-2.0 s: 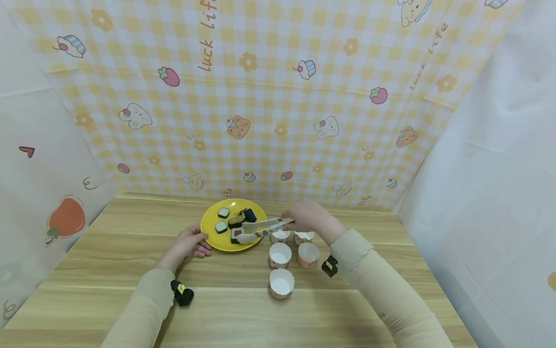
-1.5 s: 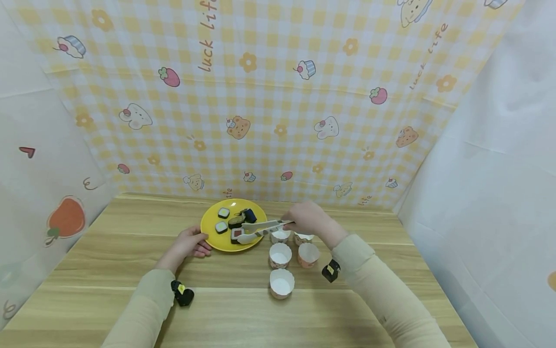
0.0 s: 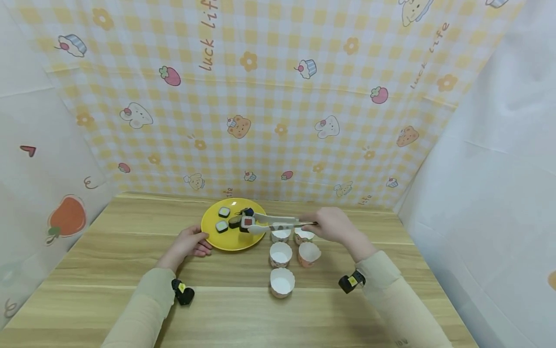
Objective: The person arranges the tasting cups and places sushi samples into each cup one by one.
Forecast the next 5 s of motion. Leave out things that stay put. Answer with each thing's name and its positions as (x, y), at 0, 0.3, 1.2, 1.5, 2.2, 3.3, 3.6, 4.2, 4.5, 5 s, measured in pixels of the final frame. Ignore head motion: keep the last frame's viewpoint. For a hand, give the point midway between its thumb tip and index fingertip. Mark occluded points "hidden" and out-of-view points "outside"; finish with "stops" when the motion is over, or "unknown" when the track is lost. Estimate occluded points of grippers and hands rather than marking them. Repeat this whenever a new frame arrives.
white kitchen tongs: (281, 223) (291, 222) (310, 224) (313, 225) (314, 227) (314, 225) (313, 224) (309, 222) (306, 221) (295, 218)
sushi roll with red center: (248, 223) (256, 221) (277, 222) (279, 223) (281, 226) (278, 230) stops
right hand: (296, 226) (307, 225) (328, 229) (330, 230) (330, 233) (330, 230) (329, 230) (324, 229) (319, 228) (307, 226)

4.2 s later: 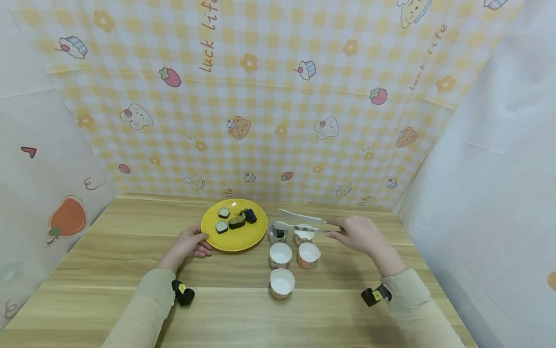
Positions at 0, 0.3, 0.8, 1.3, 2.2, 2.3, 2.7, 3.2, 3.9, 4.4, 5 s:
white kitchen tongs: (308, 222) (305, 222) (295, 218) (287, 219) (279, 220) (278, 220) (275, 220) stops
right hand: (324, 230) (318, 228) (307, 226) (297, 226) (290, 229) (290, 229) (287, 232) stops

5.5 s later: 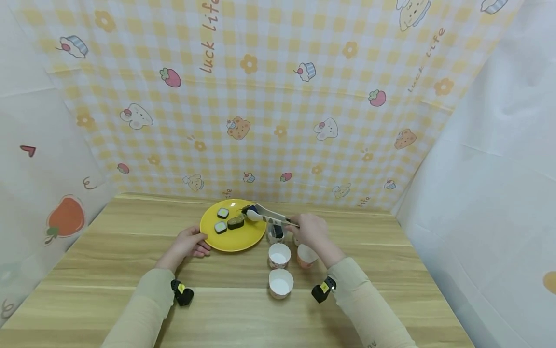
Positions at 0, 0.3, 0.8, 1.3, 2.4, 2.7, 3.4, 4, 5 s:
white kitchen tongs: (274, 217) (275, 217) (278, 217) (284, 217) (301, 225) (306, 227) (321, 234) (330, 237) (333, 243)
sushi piece with dark blue topping: (251, 210) (251, 209) (254, 208) (258, 208) (273, 212) (277, 213) (293, 217) (301, 222) (304, 227)
right hand: (284, 228) (285, 229) (289, 226) (295, 228) (314, 238) (319, 240) (335, 247) (345, 252) (348, 256)

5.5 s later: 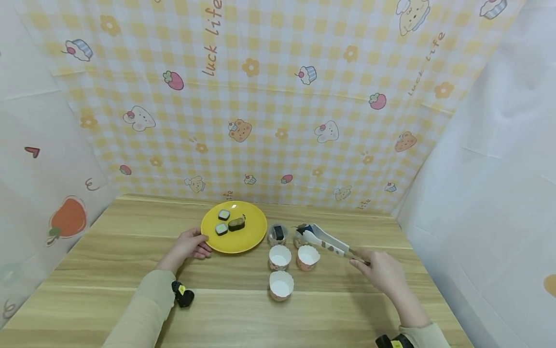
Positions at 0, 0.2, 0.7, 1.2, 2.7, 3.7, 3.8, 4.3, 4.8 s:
white kitchen tongs: (334, 245) (333, 244) (336, 241) (336, 241) (324, 233) (307, 226) (306, 226) (296, 223) (289, 223)
right hand: (349, 258) (349, 259) (352, 256) (351, 255) (338, 247) (323, 237) (321, 237) (312, 233) (304, 231)

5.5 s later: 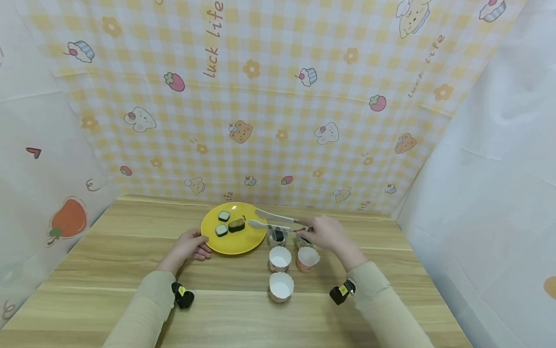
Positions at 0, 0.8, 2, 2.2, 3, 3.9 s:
white kitchen tongs: (281, 222) (273, 223) (264, 226) stops
right hand: (293, 229) (286, 228) (276, 229) stops

